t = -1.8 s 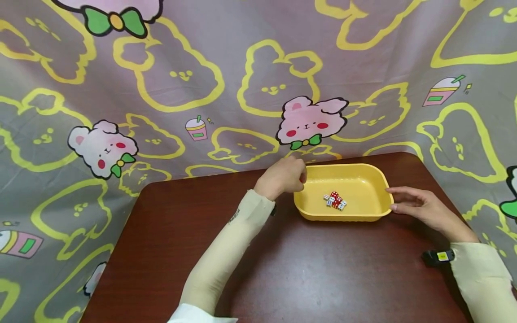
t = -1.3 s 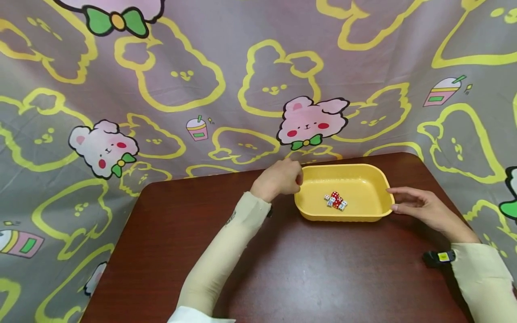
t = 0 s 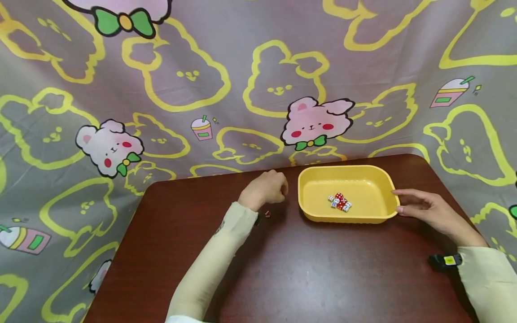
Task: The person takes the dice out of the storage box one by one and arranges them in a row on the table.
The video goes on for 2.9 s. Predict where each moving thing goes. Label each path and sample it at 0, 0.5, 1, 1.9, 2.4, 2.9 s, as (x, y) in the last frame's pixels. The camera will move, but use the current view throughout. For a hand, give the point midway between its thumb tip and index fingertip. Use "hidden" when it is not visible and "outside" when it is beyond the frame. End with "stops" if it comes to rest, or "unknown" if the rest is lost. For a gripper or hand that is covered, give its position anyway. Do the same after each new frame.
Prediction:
left hand: (283, 196) (277, 200) (271, 202) (256, 210) (255, 215) (255, 216)

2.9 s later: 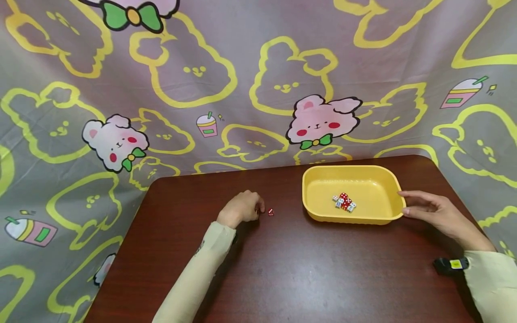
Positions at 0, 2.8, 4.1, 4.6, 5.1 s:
left hand: (258, 214) (285, 195) (319, 178) (331, 178) (338, 179)

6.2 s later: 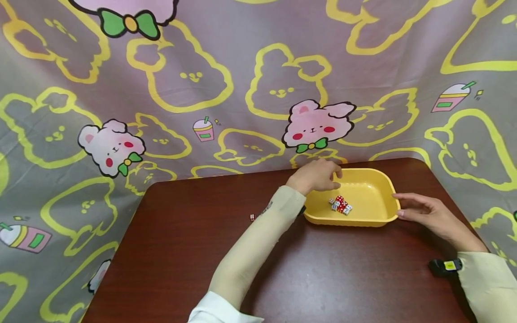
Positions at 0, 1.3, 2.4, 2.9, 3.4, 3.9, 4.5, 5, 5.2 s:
left hand: (341, 183) (344, 191) (339, 197) (338, 196) (337, 193) (344, 190) (340, 189) (337, 192) (335, 192)

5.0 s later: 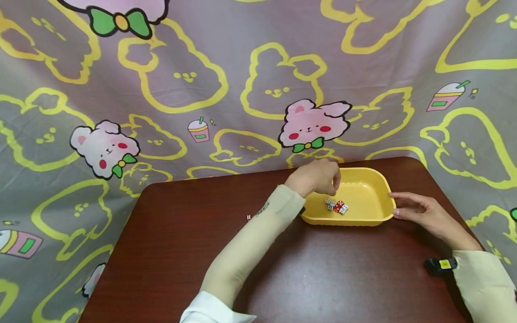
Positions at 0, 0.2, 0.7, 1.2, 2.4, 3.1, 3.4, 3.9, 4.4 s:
red die with white dots: hidden hidden (319, 187) (301, 187) (268, 194) (249, 205) (241, 210) (235, 212) (231, 216)
left hand: (334, 192) (331, 193) (320, 194) (303, 194) (269, 200) (250, 209) (242, 214) (237, 217) (231, 220)

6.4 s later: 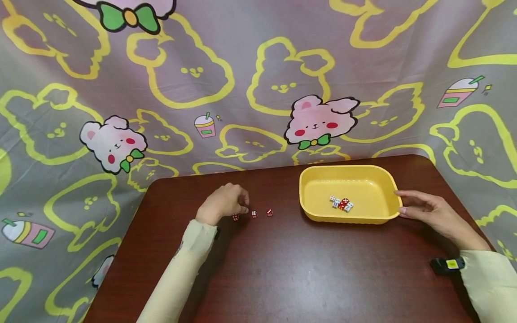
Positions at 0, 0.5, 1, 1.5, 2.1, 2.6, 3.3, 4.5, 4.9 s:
left hand: (246, 210) (256, 199) (264, 196) (272, 191) (281, 189) (292, 189) (310, 186) (342, 185) (345, 187)

